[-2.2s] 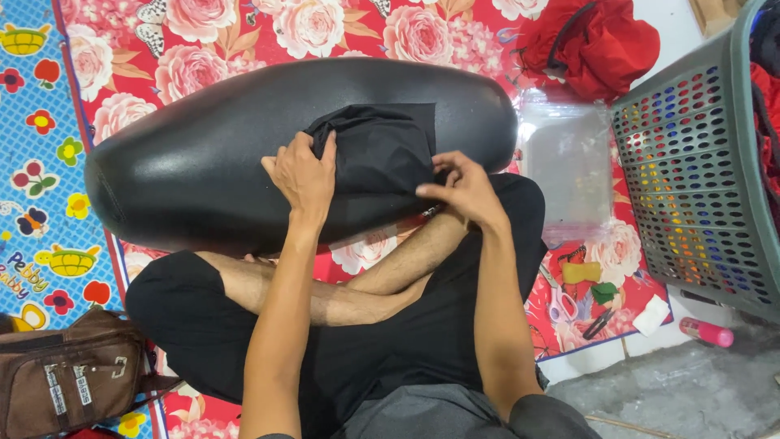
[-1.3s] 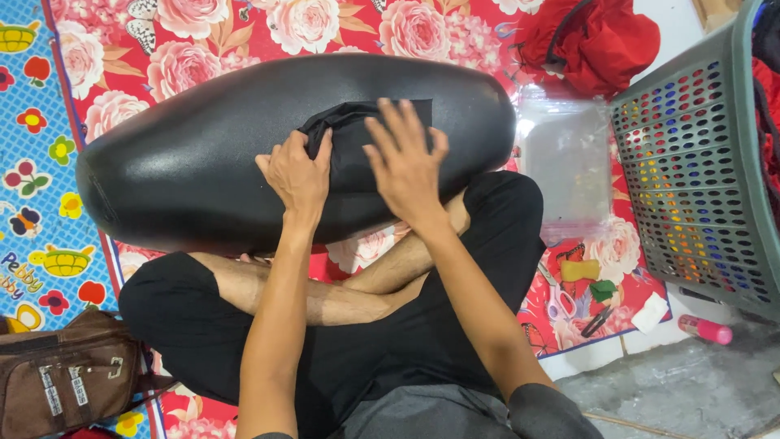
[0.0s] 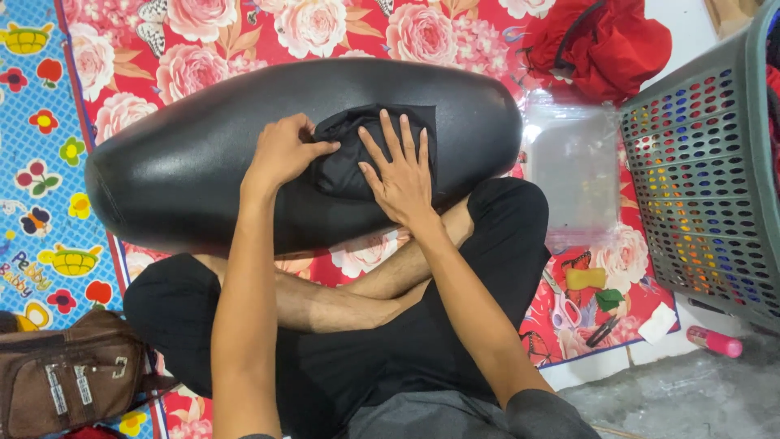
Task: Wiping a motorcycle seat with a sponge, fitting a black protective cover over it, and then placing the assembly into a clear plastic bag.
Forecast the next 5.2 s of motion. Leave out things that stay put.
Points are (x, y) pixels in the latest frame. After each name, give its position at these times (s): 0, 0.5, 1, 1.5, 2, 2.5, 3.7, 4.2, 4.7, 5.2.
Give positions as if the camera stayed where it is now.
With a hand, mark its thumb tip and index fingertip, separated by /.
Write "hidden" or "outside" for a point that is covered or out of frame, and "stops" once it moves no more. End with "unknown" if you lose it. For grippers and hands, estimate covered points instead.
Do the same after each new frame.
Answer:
folded black fabric seat cover: (373, 150) (366, 149) (340, 145) (342, 139) (350, 144) (353, 144) (352, 143) (353, 139) (354, 136) (344, 134)
left hand: (336, 148)/(314, 146) (341, 151)/(327, 138) (371, 176)/(383, 161) (367, 210)/(358, 155) (303, 107)/(288, 111) (287, 123)/(285, 112) (271, 97)/(280, 114) (268, 98)/(262, 100) (376, 185)/(376, 141) (392, 165)/(404, 142)
right hand: (361, 164)/(358, 129) (362, 163)/(365, 126) (393, 184)/(367, 176) (386, 176)/(386, 193) (394, 166)/(390, 174) (397, 168)/(392, 174) (397, 169)/(393, 174) (398, 170)/(393, 174) (397, 165)/(390, 163) (393, 170)/(384, 162)

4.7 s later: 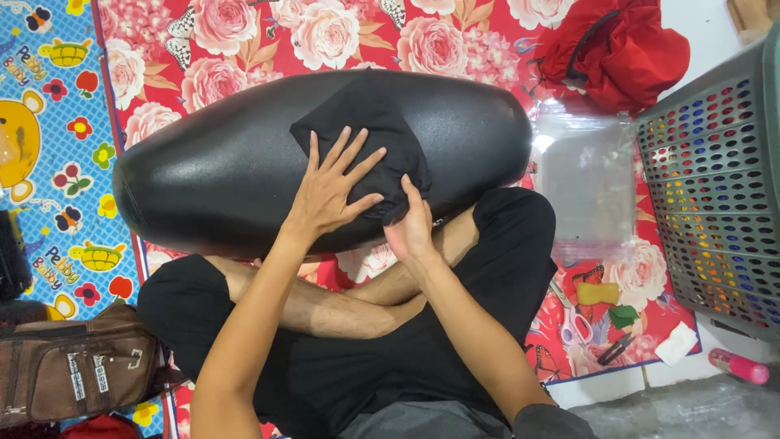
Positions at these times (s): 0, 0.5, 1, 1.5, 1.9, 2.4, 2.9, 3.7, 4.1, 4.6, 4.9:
folded black fabric seat cover: (362, 144) (353, 142) (366, 149) (367, 147) (367, 146) (371, 152) (370, 156) (382, 139) (378, 143) (380, 140) (372, 142)
clear plastic bag: hidden hidden hidden hidden hidden hidden hidden (583, 180) (584, 181) (628, 184) (659, 163)
left hand: (383, 193)/(385, 149) (400, 173)/(414, 150) (345, 109)/(345, 75) (393, 186)/(402, 148) (391, 185)/(399, 149) (397, 154)/(400, 125) (394, 99)/(391, 58) (564, 201)/(564, 185) (570, 203)/(572, 199) (638, 190)/(631, 183) (649, 165)/(645, 152)

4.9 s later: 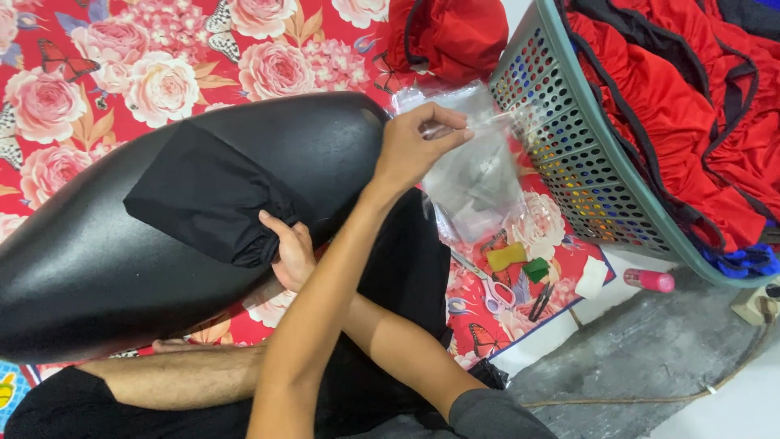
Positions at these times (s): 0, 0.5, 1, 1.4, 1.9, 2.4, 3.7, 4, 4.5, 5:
folded black fabric seat cover: (213, 195) (250, 190) (214, 210) (212, 206) (221, 202) (239, 180) (275, 241) (273, 241) (270, 251) (271, 248)
clear plastic bag: (478, 132) (235, 167) (144, 248) (105, 243) (104, 238) (87, 235) stops
left hand: (467, 137)/(459, 126) (184, 168)/(168, 151) (104, 264)/(82, 251) (215, 293)/(158, 245) (217, 267)/(170, 252) (172, 254)/(168, 257) (178, 249)/(176, 241) (182, 249)/(180, 244) (173, 249)/(181, 233) (181, 251)/(185, 236)
right hand: (257, 210)/(265, 217) (262, 215)/(274, 226) (253, 221)/(258, 217) (257, 218)/(260, 212) (264, 218)/(268, 213) (279, 198)/(287, 190) (313, 250)/(321, 235) (314, 262)/(321, 246) (308, 276)/(315, 259) (313, 278)/(317, 262)

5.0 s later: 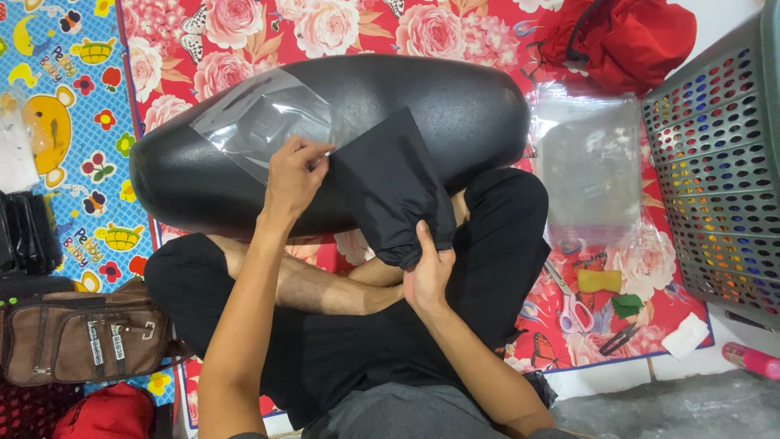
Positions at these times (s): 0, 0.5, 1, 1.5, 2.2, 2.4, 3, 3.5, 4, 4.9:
folded black fabric seat cover: (394, 187) (390, 189) (392, 189) (417, 182) (414, 195) (399, 220) (382, 191) (381, 182) (376, 181) (366, 180)
clear plastic bag: (268, 124) (276, 125) (270, 123) (273, 130) (277, 130) (276, 129) (276, 130) (282, 133) (278, 134) (275, 132)
left hand: (324, 162)/(332, 149) (323, 159)/(332, 151) (320, 160)/(322, 152) (335, 168)/(337, 154) (325, 147)/(338, 139) (323, 149)/(335, 142) (327, 156)/(336, 145) (312, 193)/(309, 186) (295, 196)/(299, 194) (304, 204)/(287, 200)
right hand: (421, 226)/(427, 214) (416, 222)/(421, 213) (421, 226)/(424, 217) (445, 217)/(453, 205) (454, 217)/(456, 203) (448, 225)/(446, 211) (427, 193)/(426, 184) (428, 190)/(429, 182) (424, 189)/(427, 180) (407, 189)/(412, 184)

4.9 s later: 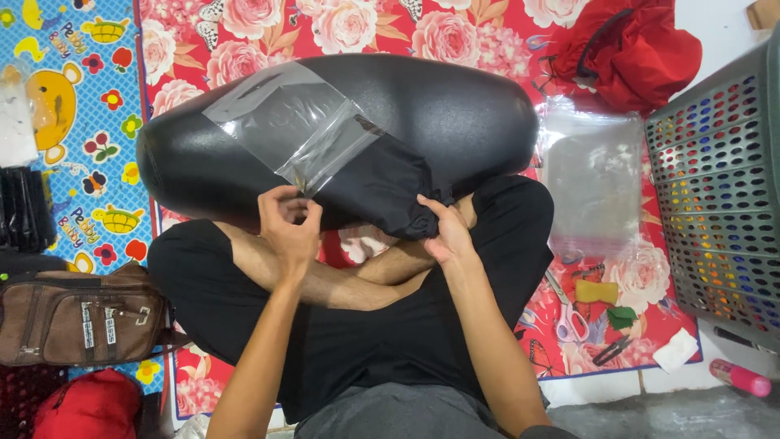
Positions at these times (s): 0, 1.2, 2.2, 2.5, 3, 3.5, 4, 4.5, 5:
clear plastic bag: (290, 126) (282, 123) (284, 126) (281, 131) (286, 127) (292, 137) (302, 139) (312, 133) (302, 132)
left hand: (313, 201)/(296, 195) (328, 176)/(321, 168) (310, 187)/(311, 184) (321, 202)/(316, 199) (353, 150)/(362, 124) (369, 155)/(380, 130) (393, 169)/(391, 137) (368, 193)/(367, 197) (336, 165)/(341, 181)
right hand: (415, 193)/(420, 188) (408, 192)/(416, 186) (407, 187)/(410, 185) (395, 185)/(399, 185) (401, 188)/(403, 183) (416, 192)/(419, 181) (421, 195)/(425, 181) (411, 198)/(413, 182) (408, 204)/(410, 184)

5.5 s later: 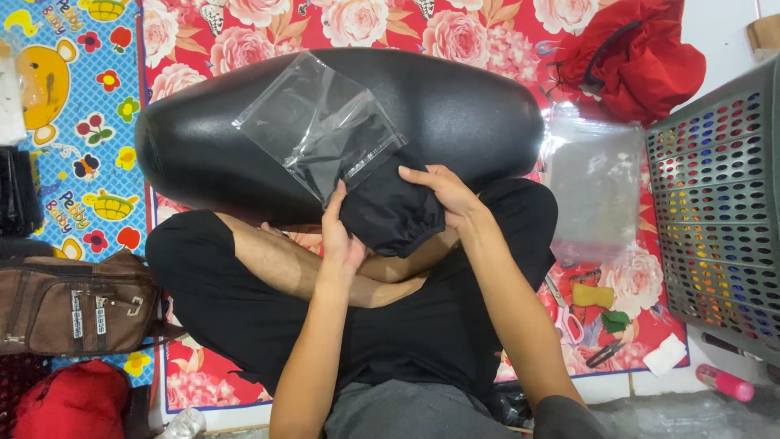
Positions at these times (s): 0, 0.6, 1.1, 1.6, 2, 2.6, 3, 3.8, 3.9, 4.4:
folded black fabric seat cover: (375, 185) (366, 186) (369, 181) (386, 193) (381, 186) (374, 173) (369, 170) (363, 161) (362, 160) (343, 136)
clear plastic bag: (319, 127) (317, 123) (316, 123) (331, 137) (329, 137) stops
left hand: (344, 178)/(353, 178) (311, 179)/(334, 170) (309, 186)/(324, 178) (351, 210)/(360, 206) (347, 209)/(354, 212) (396, 212)/(386, 212) (405, 215)/(384, 209) (377, 185)/(387, 156) (380, 185)/(391, 157) (391, 183)/(397, 155)
right hand: (404, 172)/(399, 178) (398, 173)/(391, 173) (401, 166)/(392, 167) (419, 180)/(414, 181) (408, 175)/(405, 178) (411, 172)/(410, 165) (411, 198)/(416, 185) (408, 204)/(419, 190) (404, 202)/(415, 188) (387, 162)/(388, 156)

